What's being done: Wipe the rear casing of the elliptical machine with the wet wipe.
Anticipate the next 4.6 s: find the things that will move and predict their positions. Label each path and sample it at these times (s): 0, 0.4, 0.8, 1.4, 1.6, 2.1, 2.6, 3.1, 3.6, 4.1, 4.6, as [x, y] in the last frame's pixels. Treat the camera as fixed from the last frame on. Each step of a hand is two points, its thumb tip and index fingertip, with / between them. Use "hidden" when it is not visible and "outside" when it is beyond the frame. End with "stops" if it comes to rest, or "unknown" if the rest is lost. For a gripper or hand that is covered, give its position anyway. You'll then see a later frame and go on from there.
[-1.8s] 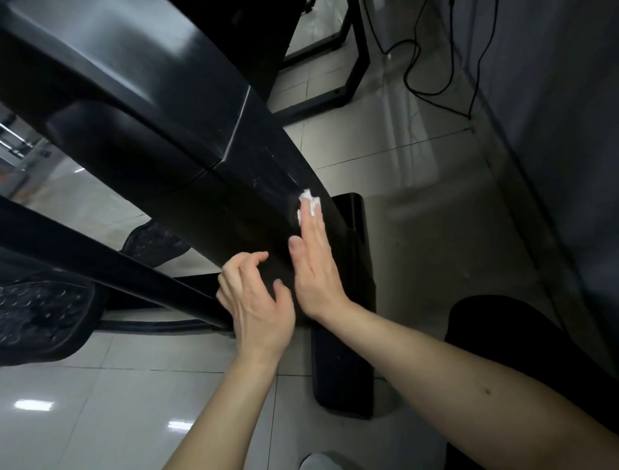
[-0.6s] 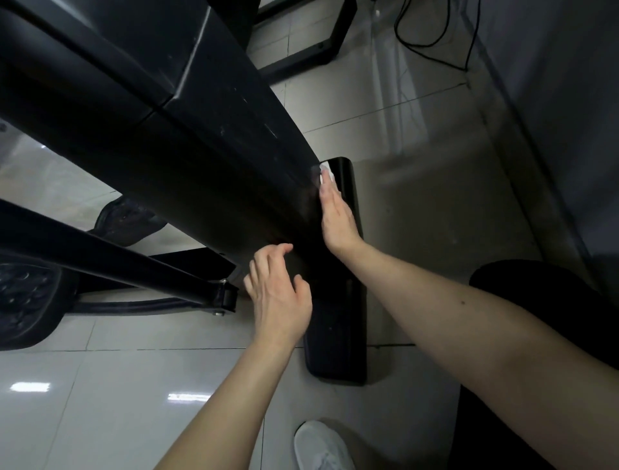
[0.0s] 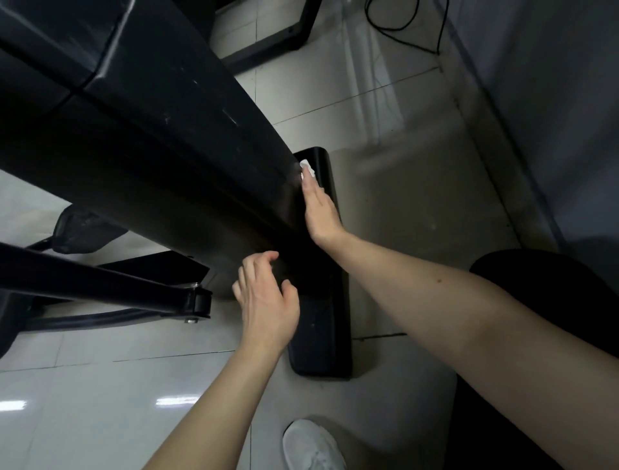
white wet wipe: [307, 169] [319, 179] [329, 187] [321, 210] [336, 223] [331, 236] [350, 260] [315, 284] [308, 314] [295, 340] [269, 306]
left hand: [285, 284]/[276, 256] [282, 286]/[274, 256] [286, 283]/[275, 256] [283, 286]/[277, 256] [282, 286]/[276, 255] [272, 289]/[274, 259] [264, 296]/[269, 272] [263, 301]/[269, 286] [273, 336]/[275, 325] [270, 356]/[271, 347] [255, 376]/[258, 361]
right hand: [306, 177]/[304, 165] [337, 218]/[336, 229] [327, 187]/[325, 192] [317, 222]/[317, 208] [332, 228]/[332, 221] [322, 247]/[330, 232] [340, 246]/[345, 260] [316, 280]/[314, 275] [332, 360]/[322, 329] [314, 371]/[302, 339] [283, 338]/[277, 303]

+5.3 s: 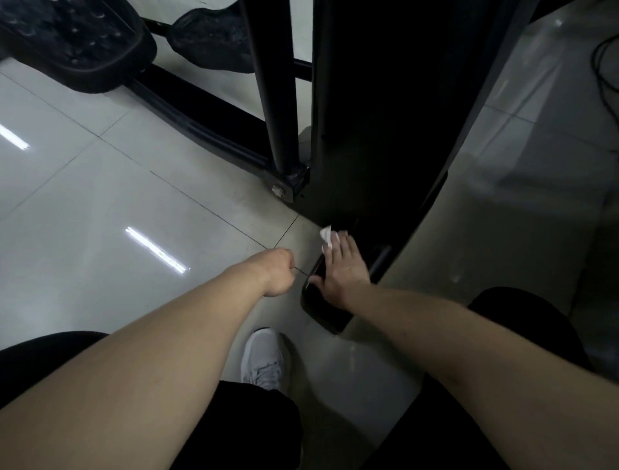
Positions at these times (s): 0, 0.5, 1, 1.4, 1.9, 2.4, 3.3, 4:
white wet wipe: [327, 236] [376, 252] [309, 295] [309, 278] [360, 238] [403, 152] outside hidden
left hand: [288, 271]/[291, 262] [315, 265]/[318, 262] [305, 272]/[307, 267] [301, 274]/[301, 269] [332, 249]/[338, 237] [389, 144]/[396, 140] outside unknown
right hand: [311, 273]/[331, 240] [347, 279]/[374, 259] [303, 339]/[311, 296] [306, 321]/[313, 278] [367, 253]/[355, 230] [412, 144]/[428, 152] outside outside

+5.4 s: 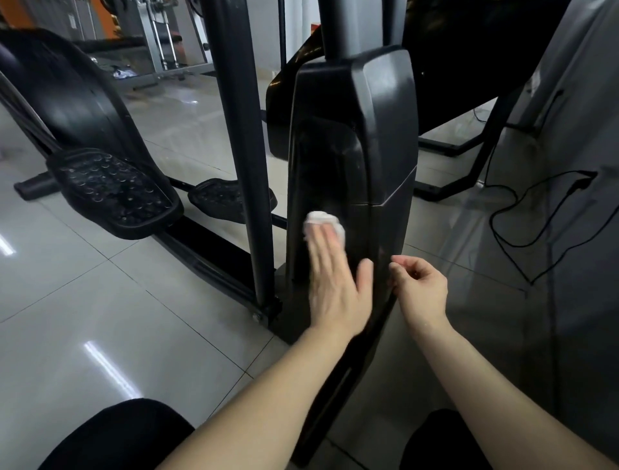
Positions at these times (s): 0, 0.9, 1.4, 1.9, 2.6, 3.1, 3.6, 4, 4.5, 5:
white wet wipe: [325, 225] [352, 280] [342, 311] [331, 322] [336, 340] [316, 337] [325, 356] [268, 341] [211, 321] [217, 294]
left hand: [363, 258]/[322, 225] [386, 317]/[344, 281] [376, 342]/[337, 311] [363, 365]/[327, 327] [367, 375]/[330, 340] [346, 360]/[314, 336] [322, 361]/[318, 368] [253, 357]/[262, 344] [186, 324]/[195, 313] [182, 289]/[187, 286]
right hand: [395, 264]/[392, 260] [387, 304]/[383, 300] [386, 319]/[382, 315] [380, 338]/[376, 336] [384, 355]/[382, 352] [382, 356]/[379, 353] [332, 365]/[329, 365] [271, 341]/[268, 346] [218, 326]/[216, 331] [216, 290]/[227, 288]

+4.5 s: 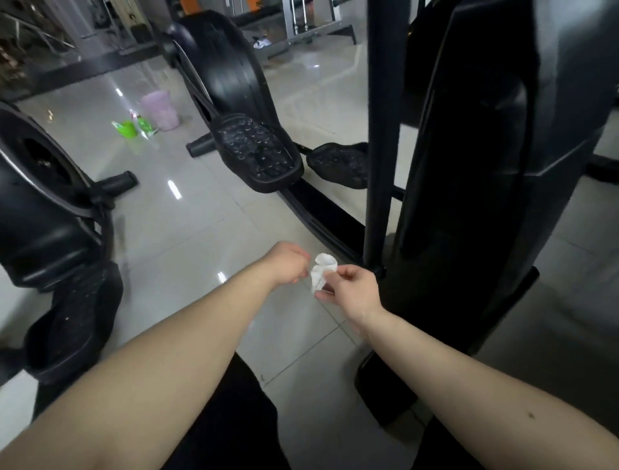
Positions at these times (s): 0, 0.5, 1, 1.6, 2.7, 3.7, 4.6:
white wet wipe: [323, 271] [326, 251] [315, 233] [311, 230] [299, 223] [280, 198] [354, 257]
left hand: [302, 270]/[309, 263] [299, 240]/[303, 239] [300, 234]/[305, 232] [296, 237]/[304, 224] [282, 229]/[287, 222] [269, 225]/[274, 220] [304, 224]/[311, 216]
right hand: [328, 277]/[326, 281] [325, 247]/[335, 247] [321, 232]/[324, 234] [316, 224]/[315, 226] [301, 222]/[302, 224] [283, 201]/[281, 188] [371, 291]/[361, 280]

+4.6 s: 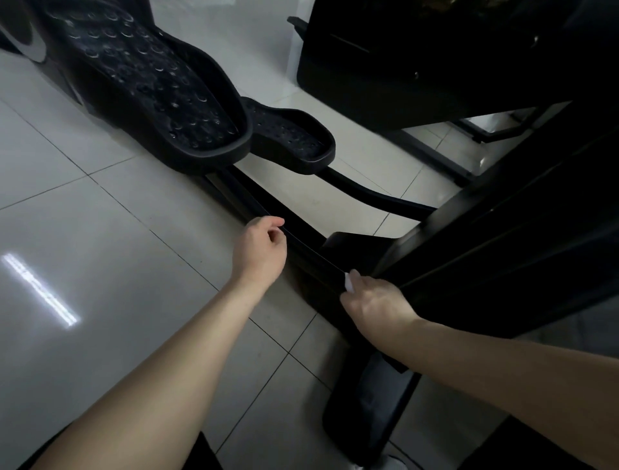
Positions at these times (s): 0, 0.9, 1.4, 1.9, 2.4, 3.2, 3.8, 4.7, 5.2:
white wet wipe: [349, 282] [232, 203] [240, 211] [193, 141] [190, 137] [58, 44] [93, 69] outside [39, 21]
left hand: [274, 233]/[282, 220] [217, 222]/[224, 210] [218, 218]/[222, 205] [149, 104]/[100, 82] [144, 100]/[98, 78] [32, 58]/[43, 53] [42, 62]/[61, 64] [18, 41]/[34, 33] outside
right hand: [381, 331]/[369, 318] [245, 204]/[237, 202] [250, 217]/[238, 216] [198, 142]/[195, 141] [194, 139]/[195, 145] [60, 44]/[64, 48] [85, 57]/[91, 61] outside [41, 24]/[40, 27]

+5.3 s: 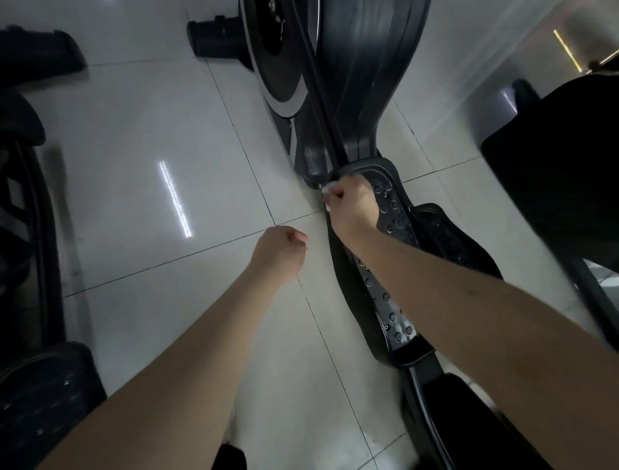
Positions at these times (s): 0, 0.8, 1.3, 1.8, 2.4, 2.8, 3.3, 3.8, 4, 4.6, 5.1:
white wet wipe: [328, 191] [323, 243] [361, 208] [344, 187] [376, 162] [390, 161] [411, 197] [415, 208] [409, 201] [399, 173] [426, 215]
left hand: [294, 246]/[308, 241] [276, 225]/[288, 221] [320, 189]/[330, 195] [329, 166]/[342, 174] [353, 150]/[356, 165] [365, 161]/[365, 160] [363, 163]/[363, 161] [363, 163]/[362, 162] [363, 163]/[363, 162] [363, 164]/[362, 161] [407, 184]/[412, 181]
right hand: [331, 195]/[330, 199] [341, 242]/[325, 235] [369, 210]/[367, 210] [341, 197]/[340, 191] [375, 166]/[371, 165] [390, 169]/[386, 167] [413, 212]/[403, 204] [419, 223]/[409, 211] [411, 214]/[402, 203] [403, 185]/[398, 178] [425, 224]/[423, 219]

